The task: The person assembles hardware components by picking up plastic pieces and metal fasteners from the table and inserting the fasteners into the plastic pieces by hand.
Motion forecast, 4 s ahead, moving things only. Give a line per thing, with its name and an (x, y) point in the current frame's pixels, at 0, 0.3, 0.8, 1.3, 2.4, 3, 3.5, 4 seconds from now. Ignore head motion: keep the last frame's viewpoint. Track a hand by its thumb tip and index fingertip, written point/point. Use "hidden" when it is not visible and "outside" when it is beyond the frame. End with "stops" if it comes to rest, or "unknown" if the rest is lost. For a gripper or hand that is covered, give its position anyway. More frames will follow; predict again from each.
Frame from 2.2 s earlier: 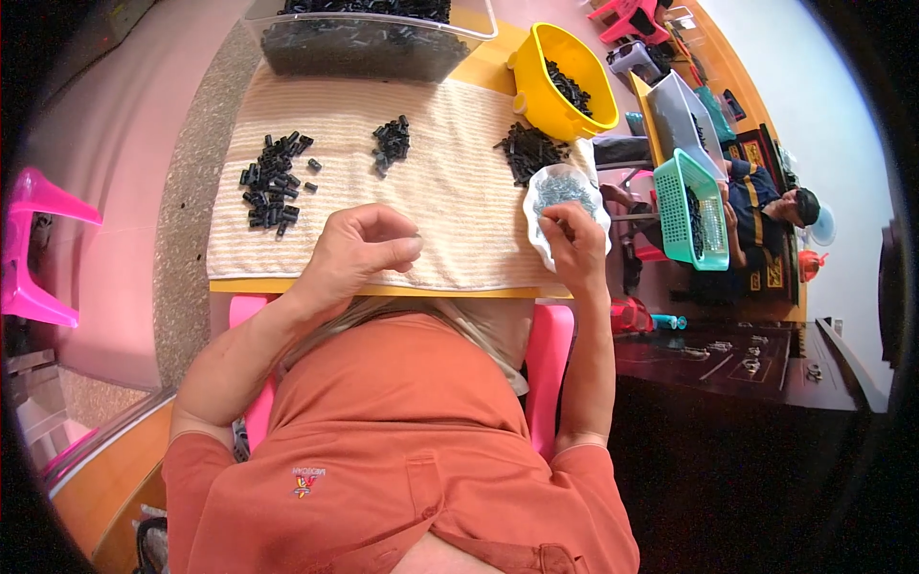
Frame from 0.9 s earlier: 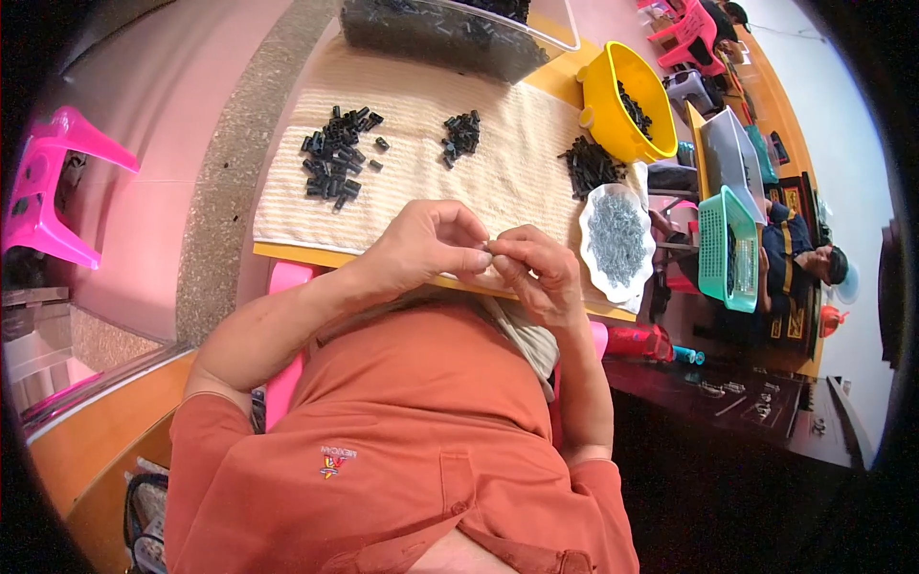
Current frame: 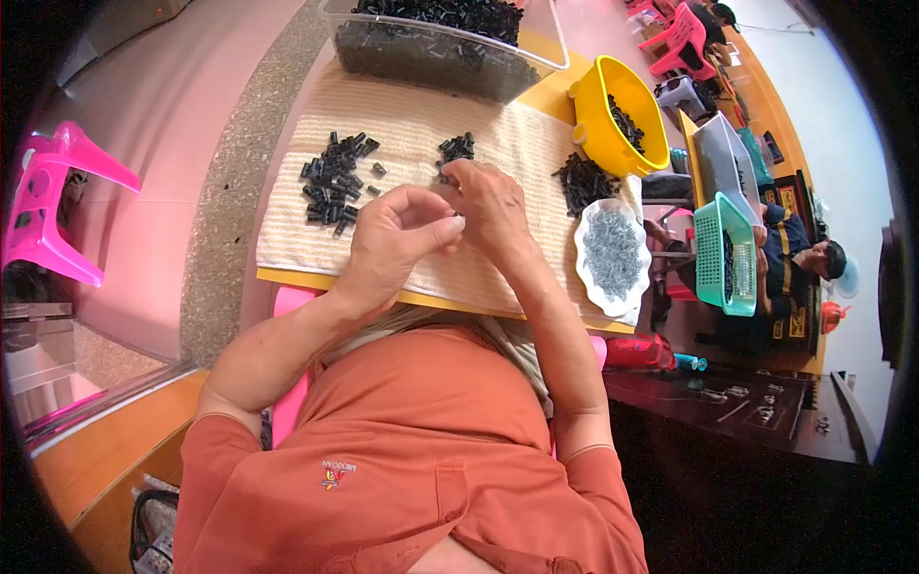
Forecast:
small black plastic plug: hidden (448, 185) (488, 198) (495, 214) (494, 228) (494, 231) (489, 244) (491, 263)
black plastic sleeve with metal insert: (458, 214) (455, 212) (456, 212) (463, 223) (468, 233) (471, 236) (476, 244) (479, 262)
left hand: (454, 223)/(449, 212) (455, 221)/(447, 213) (455, 221)/(446, 213) (462, 232)/(455, 224) (468, 241)/(461, 232) (470, 243)/(464, 236) (475, 254)/(468, 243) (474, 269)/(469, 247)
right hand: (445, 191)/(452, 175) (452, 199)/(457, 188) (488, 206)/(482, 190) (497, 218)/(492, 201) (495, 233)/(492, 217) (492, 241)/(496, 225) (482, 257)/(488, 242) (485, 278)/(487, 265)

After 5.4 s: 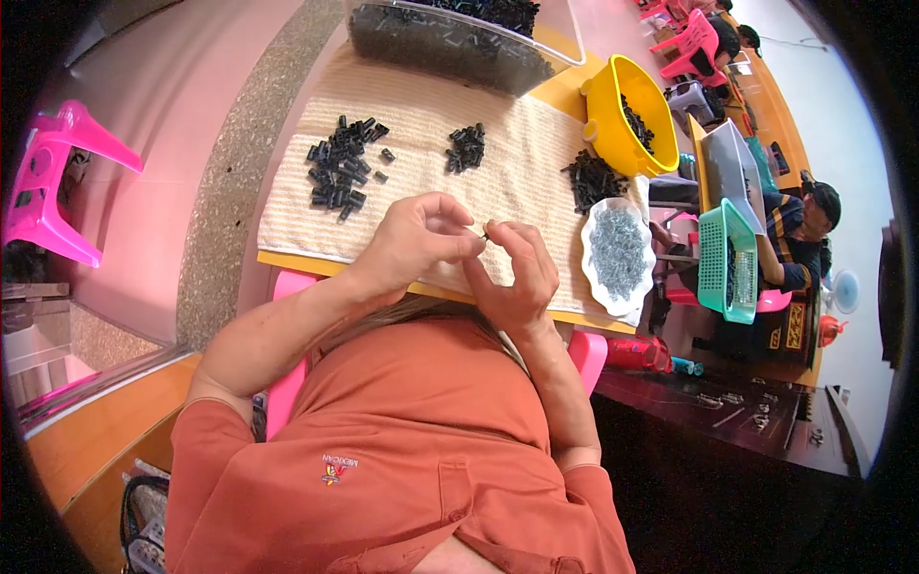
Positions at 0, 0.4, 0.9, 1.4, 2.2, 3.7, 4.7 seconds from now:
small black plastic plug: (485, 234) (486, 235) (664, 156) hidden hidden hidden hidden
left hand: (476, 244)/(469, 225) (480, 248)/(472, 229) (479, 241)/(474, 232) (412, 177)/(412, 155) (396, 171)/(393, 170) (454, 214)/(450, 205) (459, 220)/(458, 214)
right hand: (476, 245)/(495, 225) (475, 251)/(494, 230) (651, 156)/(669, 147) (594, 174)/(602, 162) (629, 259)/(635, 250) (582, 275)/(589, 268) (605, 271)/(611, 264)

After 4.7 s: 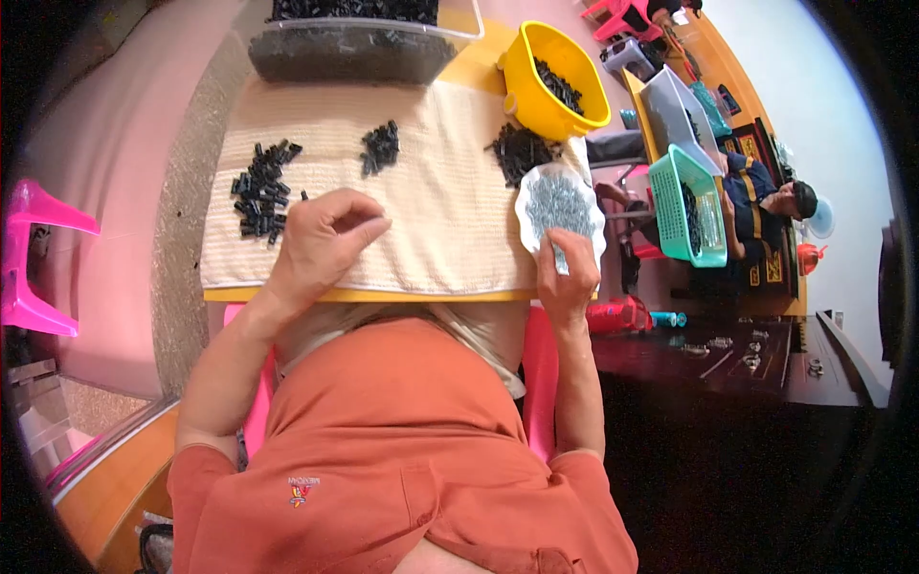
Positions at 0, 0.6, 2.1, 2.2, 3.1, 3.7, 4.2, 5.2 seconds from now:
left hand: (382, 224)/(380, 218) (397, 239)/(397, 235) (409, 252)/(402, 249) (409, 252)/(402, 249) (402, 240)/(398, 243) (400, 230)/(398, 227) (413, 252)/(409, 250) (414, 262)/(409, 255)
right hand: (549, 243)/(553, 236) (551, 239)/(551, 233) (420, 254)/(421, 247) (421, 254)/(422, 246) (455, 238)/(458, 232) (450, 242)/(453, 235) (425, 269)/(427, 258) (426, 260)/(418, 265)

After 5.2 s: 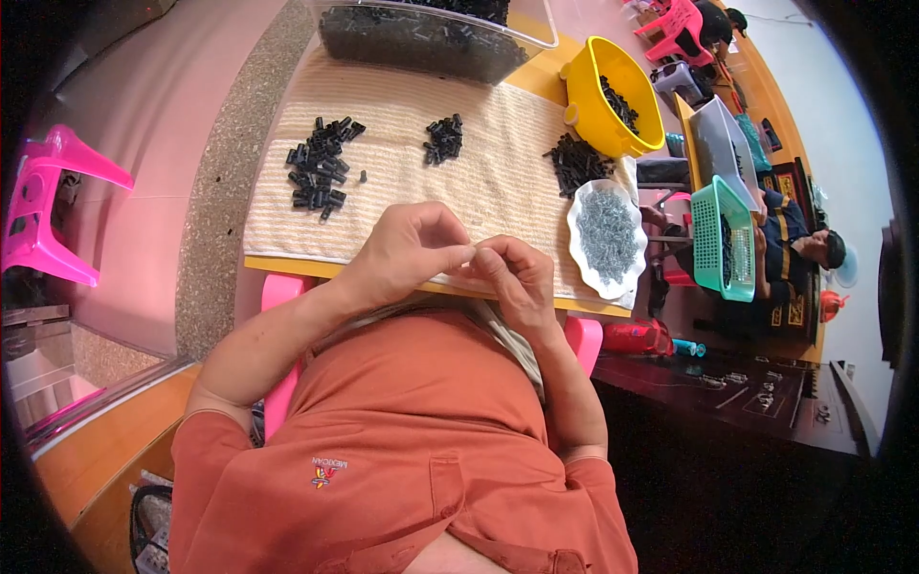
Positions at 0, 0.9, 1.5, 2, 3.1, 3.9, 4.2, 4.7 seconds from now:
small silver metal fastener: (474, 250) (477, 248) (475, 247) (476, 251) (489, 238) (475, 245) stops
left hand: (468, 254)/(463, 246) (466, 251)/(467, 244) (466, 250)/(464, 243) (466, 254)/(464, 248) (457, 222)/(455, 216) (466, 248)/(461, 244) stops
right hand: (478, 253)/(469, 258) (482, 254)/(479, 249) (474, 262)/(483, 254) (477, 260)/(471, 250) (489, 242)/(491, 232) (476, 257)/(480, 248) (475, 258)/(476, 249) (480, 254)/(482, 243)

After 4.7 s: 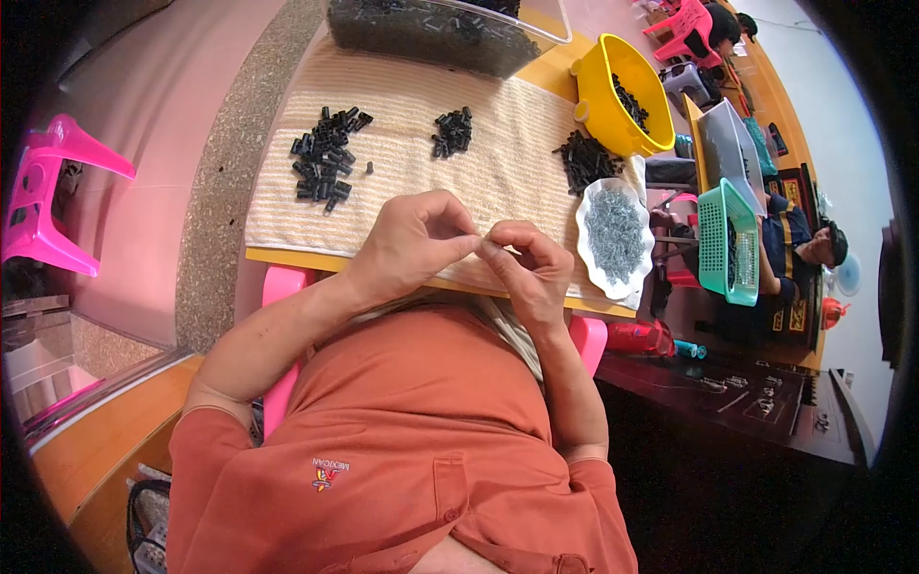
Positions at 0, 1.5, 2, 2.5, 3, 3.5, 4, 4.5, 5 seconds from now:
left hand: (473, 242)/(470, 236) (456, 213)/(452, 210) (454, 205)/(450, 203) (464, 210)/(462, 205) (480, 239)/(483, 228) (487, 249)/(489, 233) (477, 239)/(477, 223) (460, 211)/(459, 198) (458, 207)/(453, 201)
right hand: (487, 250)/(489, 239) (491, 193)/(486, 186) (469, 218)/(464, 200) (487, 189)/(486, 184) (448, 167)/(447, 154) (390, 168)/(380, 158) (382, 169)/(378, 159) (525, 173)/(529, 162) (517, 206)/(516, 191)

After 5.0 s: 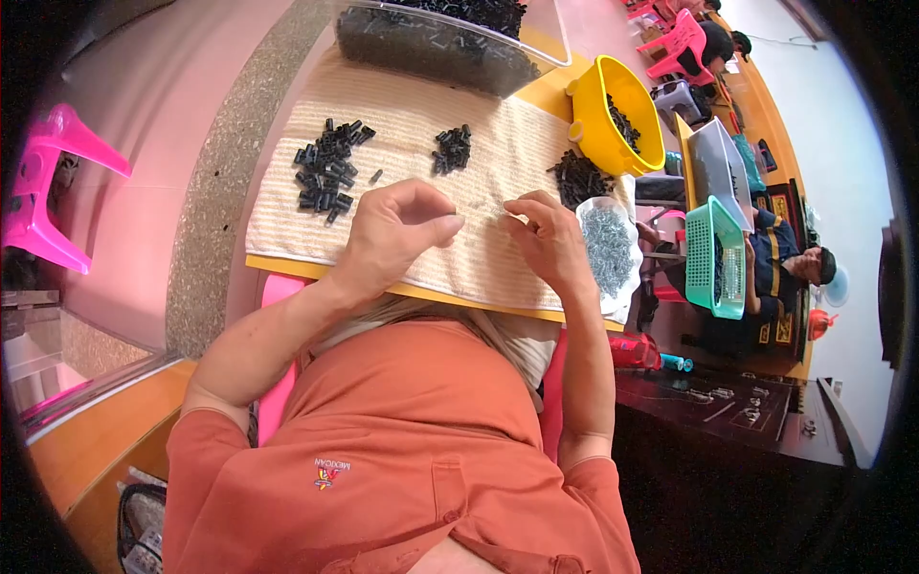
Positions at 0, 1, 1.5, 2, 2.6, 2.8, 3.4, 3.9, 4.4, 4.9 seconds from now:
small black plastic sleeve: (461, 214) (463, 217) (461, 215) (457, 221) (462, 217) (463, 217) (465, 221) (466, 224) (473, 236) (474, 241)
small silver metal fastener: hidden hidden hidden hidden hidden hidden hidden (494, 232) (477, 235) (476, 238)
left hand: (457, 222)/(452, 217) (460, 227)/(462, 216) (455, 220)/(462, 211) (461, 231)/(454, 218) (457, 227)/(462, 214) (457, 224)/(461, 214) (455, 223)/(459, 215) (457, 227)/(460, 218) (463, 235)/(464, 230) (464, 241)/(464, 238)
right hand: (511, 222)/(511, 208) (501, 221)/(500, 219) (510, 222)/(503, 210) (507, 230)/(512, 221) (503, 230)/(510, 224) (504, 230)/(511, 225) (507, 229)/(511, 225) (497, 237)/(501, 232) (472, 249)/(480, 241) (476, 251)/(479, 238)

